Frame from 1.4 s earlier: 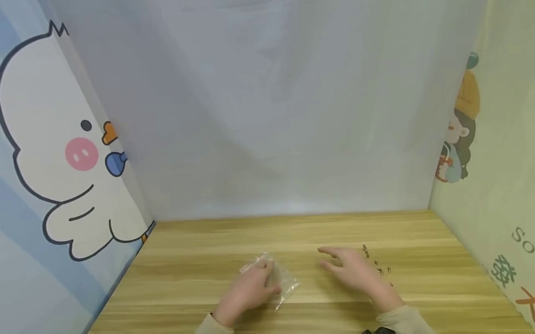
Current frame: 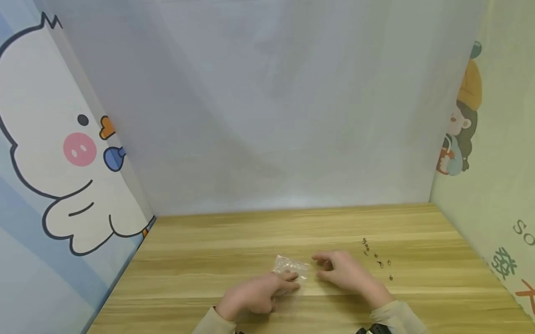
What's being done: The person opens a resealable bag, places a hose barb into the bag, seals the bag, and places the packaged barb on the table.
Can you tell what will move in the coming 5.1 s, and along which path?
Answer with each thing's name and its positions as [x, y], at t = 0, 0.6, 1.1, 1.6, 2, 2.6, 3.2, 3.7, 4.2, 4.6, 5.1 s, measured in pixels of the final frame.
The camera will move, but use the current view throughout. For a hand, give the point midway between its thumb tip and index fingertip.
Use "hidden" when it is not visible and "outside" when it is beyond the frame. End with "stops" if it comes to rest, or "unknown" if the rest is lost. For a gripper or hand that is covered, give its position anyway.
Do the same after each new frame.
clear resealable plastic bag: [289, 275] [295, 285] [297, 285] [295, 275] [294, 275] [295, 275] [296, 275] stops
left hand: [283, 288] [285, 290] [294, 284] [288, 281] [284, 281] [281, 277] [285, 267] [297, 270] [301, 270] stops
right hand: [308, 261] [308, 271] [309, 271] [310, 269] [309, 270] [310, 273] [309, 273] [309, 271] [307, 274] stops

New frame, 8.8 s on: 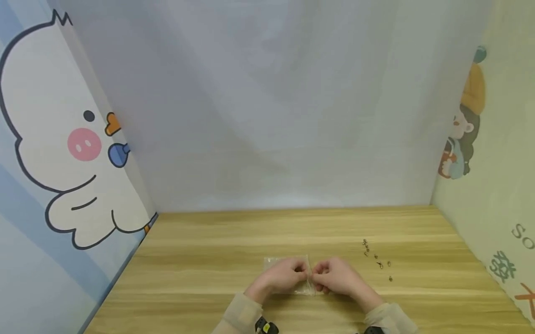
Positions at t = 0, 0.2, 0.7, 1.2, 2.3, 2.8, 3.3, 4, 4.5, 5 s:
left hand: [302, 270] [302, 271] [303, 271] [301, 271] [296, 273] [292, 275] stops
right hand: [307, 274] [308, 275] [306, 271] [306, 265] [308, 270] [306, 269] [299, 266] [302, 268] [297, 268] [297, 270]

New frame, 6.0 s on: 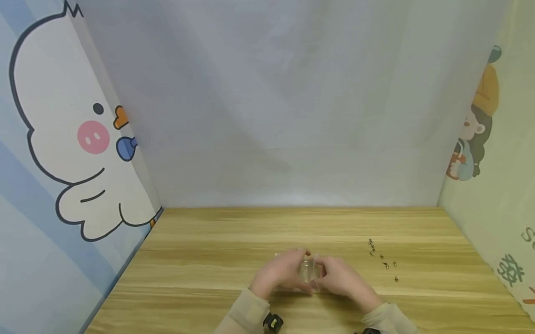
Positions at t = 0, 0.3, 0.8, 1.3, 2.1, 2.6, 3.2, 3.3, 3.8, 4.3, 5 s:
right hand: [306, 272] [307, 269] [303, 268] [301, 270] [302, 269] [316, 264] [376, 263] [383, 267] [387, 273] stops

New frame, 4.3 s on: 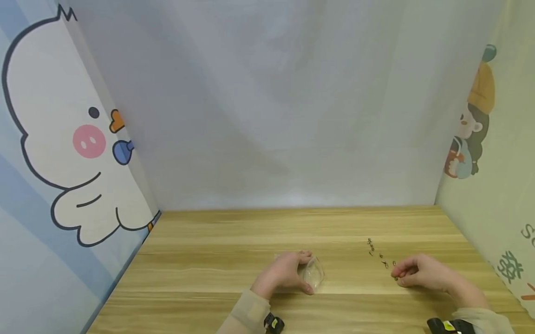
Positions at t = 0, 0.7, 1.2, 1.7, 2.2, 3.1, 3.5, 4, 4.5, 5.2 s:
small dark metal hose barb: [396, 278] [396, 279] [393, 279] [352, 279] [331, 277] [314, 272] [313, 272] [310, 277] stops
right hand: [386, 272] [386, 273] [383, 272] [344, 273] [325, 271] [308, 267] stops

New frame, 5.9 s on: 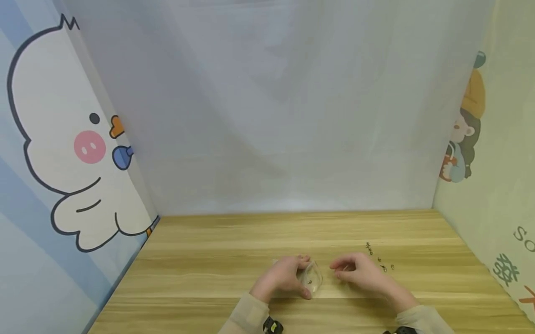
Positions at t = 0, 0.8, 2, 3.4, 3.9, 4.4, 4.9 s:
small dark metal hose barb: [392, 267] hidden [390, 268] [369, 265] [353, 270] [330, 273] [319, 273]
right hand: [325, 266] [375, 254] [381, 262] [359, 262] [345, 267] [324, 268] [313, 268]

